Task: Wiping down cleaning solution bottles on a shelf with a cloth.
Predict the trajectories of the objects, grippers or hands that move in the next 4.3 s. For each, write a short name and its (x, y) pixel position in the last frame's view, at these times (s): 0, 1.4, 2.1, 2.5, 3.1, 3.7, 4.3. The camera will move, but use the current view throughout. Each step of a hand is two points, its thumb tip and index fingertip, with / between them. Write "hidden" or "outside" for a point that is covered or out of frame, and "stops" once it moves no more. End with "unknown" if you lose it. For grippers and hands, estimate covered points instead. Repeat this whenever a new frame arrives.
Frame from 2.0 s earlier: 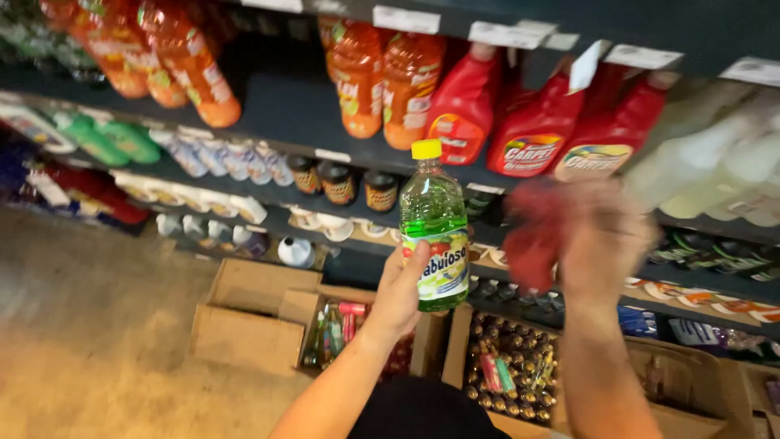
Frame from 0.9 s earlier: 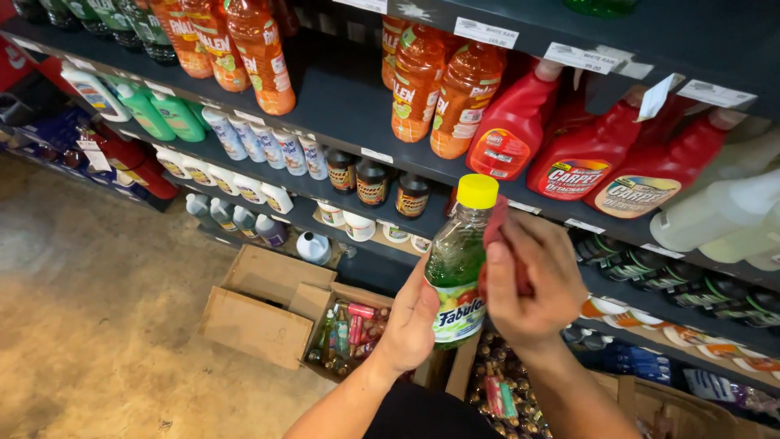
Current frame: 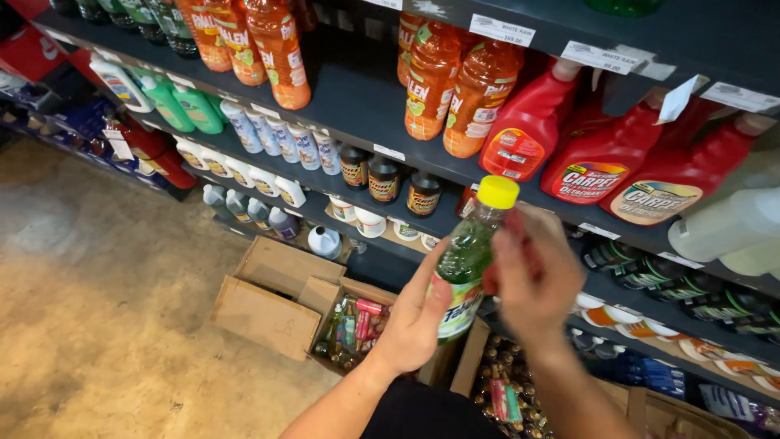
green Fabuloso bottle with yellow cap: (466, 266) (456, 255) (453, 260) (453, 225) (430, 213) (406, 194) (395, 194)
red cloth: (514, 250) (463, 239) (504, 273) (474, 244) (465, 239) (429, 283) (474, 261)
left hand: (445, 283)/(450, 242) (421, 263)/(451, 226) (403, 257)/(458, 253) (408, 241)/(442, 206) (385, 229)/(441, 205) (355, 212)/(434, 190) (347, 213)/(426, 183)
right hand: (500, 231)/(507, 207) (464, 259)/(461, 244) (508, 238)/(490, 223) (468, 262)/(474, 245) (465, 265)/(463, 250) (442, 297)/(436, 285) (470, 273)/(472, 263)

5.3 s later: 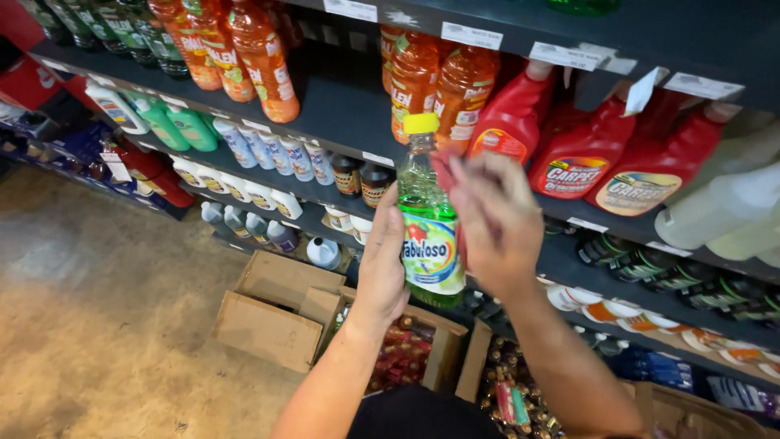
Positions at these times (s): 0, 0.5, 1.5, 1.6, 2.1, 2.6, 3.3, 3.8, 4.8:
green Fabuloso bottle with yellow cap: (429, 217) (437, 236) (431, 237) (433, 235) (432, 242) (428, 242) (424, 243) (418, 227) (386, 197)
red cloth: (448, 180) (455, 201) (465, 225) (450, 217) (453, 192) (436, 199) (456, 198) (454, 201) (425, 262)
left hand: (390, 208)/(408, 181) (444, 270)/(428, 191) (422, 241)/(431, 197) (419, 242)/(436, 202) (419, 244)/(444, 215) (420, 244)/(443, 217) (395, 248)/(434, 229) (384, 233)/(434, 201) (344, 213)/(399, 164)
right hand: (458, 194)/(457, 165) (463, 220)/(463, 198) (461, 214)/(466, 203) (455, 235)/(455, 220) (452, 208)/(456, 196) (439, 219)/(444, 199) (448, 224)/(450, 213) (454, 232)/(453, 216) (435, 288)/(429, 271)

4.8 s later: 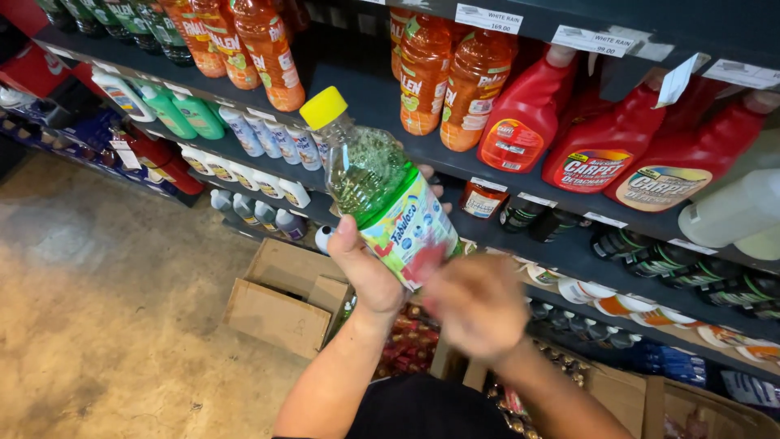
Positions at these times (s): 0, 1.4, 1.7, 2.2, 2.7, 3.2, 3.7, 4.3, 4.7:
green Fabuloso bottle with yellow cap: (385, 195) (394, 195) (437, 195) (430, 209) (424, 212) (402, 189) (387, 207) (367, 199) (368, 209)
red cloth: (427, 263) (449, 305) (466, 285) (467, 232) (452, 183) (443, 266) (471, 247) (438, 294) (447, 283)
left hand: (341, 213)/(399, 160) (348, 194)/(419, 150) (393, 190)/(420, 166) (410, 203)/(414, 173) (407, 208)/(404, 173) (407, 211)/(404, 168) (334, 199)/(413, 156) (306, 194)/(380, 151) (308, 199)/(388, 157)
right hand: (437, 291)/(430, 274) (481, 250)/(476, 234) (471, 257)/(482, 239) (467, 235)/(476, 210) (459, 207)/(469, 171) (449, 283)/(454, 264) (477, 274)/(474, 260) (466, 250)/(471, 238) (458, 258)/(462, 248)

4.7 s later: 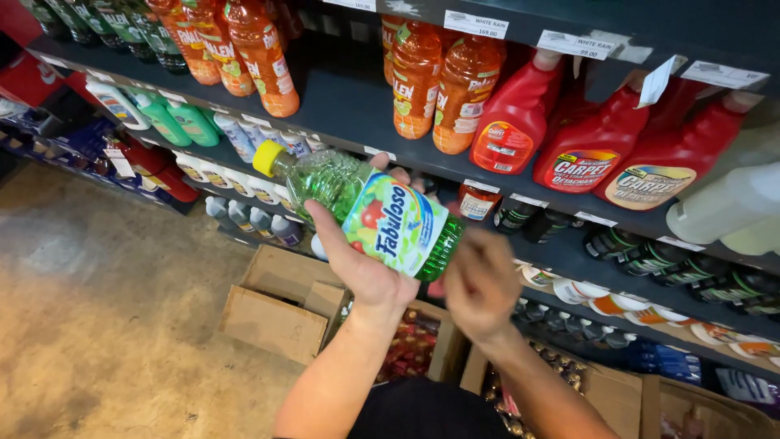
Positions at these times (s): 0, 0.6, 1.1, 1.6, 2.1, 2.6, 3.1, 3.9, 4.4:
green Fabuloso bottle with yellow cap: (363, 210) (364, 208) (374, 213) (529, 225) outside outside outside outside outside
red cloth: (444, 280) (433, 332) (435, 317) (525, 341) outside outside outside outside outside
left hand: (304, 202)/(381, 159) (306, 203)/(380, 158) (315, 211)/(391, 167) (541, 238)/(558, 170) outside outside outside outside outside
right hand: (454, 256)/(457, 246) (452, 280)/(455, 268) (450, 284)/(454, 273) (514, 289)/(534, 242) outside outside outside outside outside

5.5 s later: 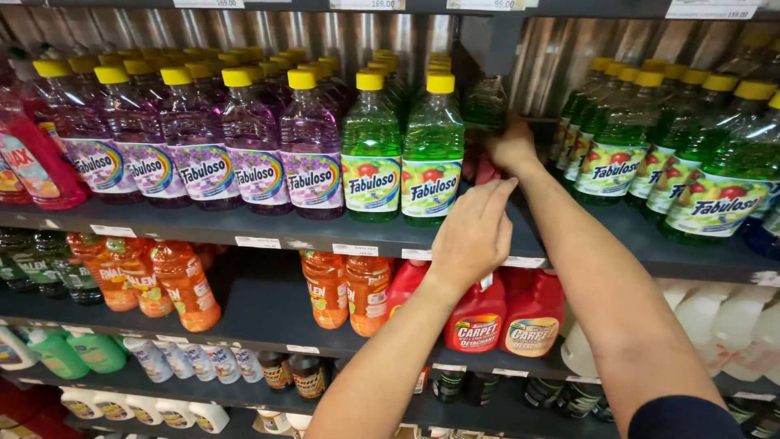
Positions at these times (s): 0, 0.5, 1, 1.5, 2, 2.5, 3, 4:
red cloth: (483, 168) (552, 261) outside outside outside (294, 432) (342, 435) (334, 428)
green Fabuloso bottle with yellow cap: (485, 112) (562, 172) (415, 404) (341, 419) (330, 425) outside outside outside
left hand: (503, 213)/(509, 178) (536, 250)/(495, 172) (422, 437)/(422, 396) outside/(333, 427) outside/(324, 425) outside/(324, 437) outside outside
right hand: (477, 134)/(496, 115) (548, 196)/(567, 167) (460, 381)/(468, 349) outside outside outside/(288, 429) (348, 436)/(348, 425) (336, 395)/(322, 433)

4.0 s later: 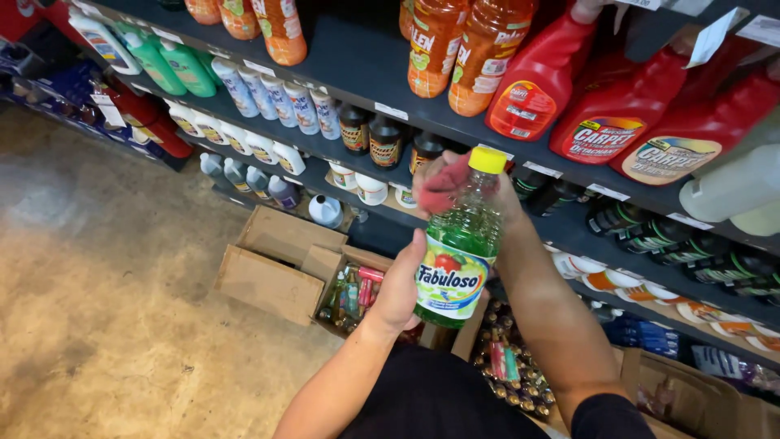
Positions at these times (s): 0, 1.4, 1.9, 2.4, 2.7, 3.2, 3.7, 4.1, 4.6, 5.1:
red cloth: (441, 185) (404, 208) (414, 224) (452, 204) (425, 244) (473, 249) (447, 160) (449, 223) (449, 229) (458, 215)
green Fabuloso bottle with yellow cap: (461, 244) (437, 183) (420, 178) (405, 186) (393, 175) (397, 183) (431, 208) (429, 196) (378, 185) (389, 189)
left hand: (421, 234)/(468, 244) (372, 228)/(421, 192) (347, 225)/(412, 176) (338, 228)/(400, 174) (324, 221)/(398, 169) (356, 202)/(425, 179) (405, 207)/(416, 174) (416, 210)/(420, 194) (348, 197)/(416, 186) (348, 204)/(413, 176)
right hand: (452, 154)/(427, 187) (406, 248)/(402, 225) (412, 257)/(411, 240) (450, 226)/(456, 209) (423, 264)/(423, 255) (472, 251)/(478, 236) (444, 160)/(455, 136) (443, 238)/(454, 224) (439, 254)/(447, 237) (450, 222)/(457, 207)

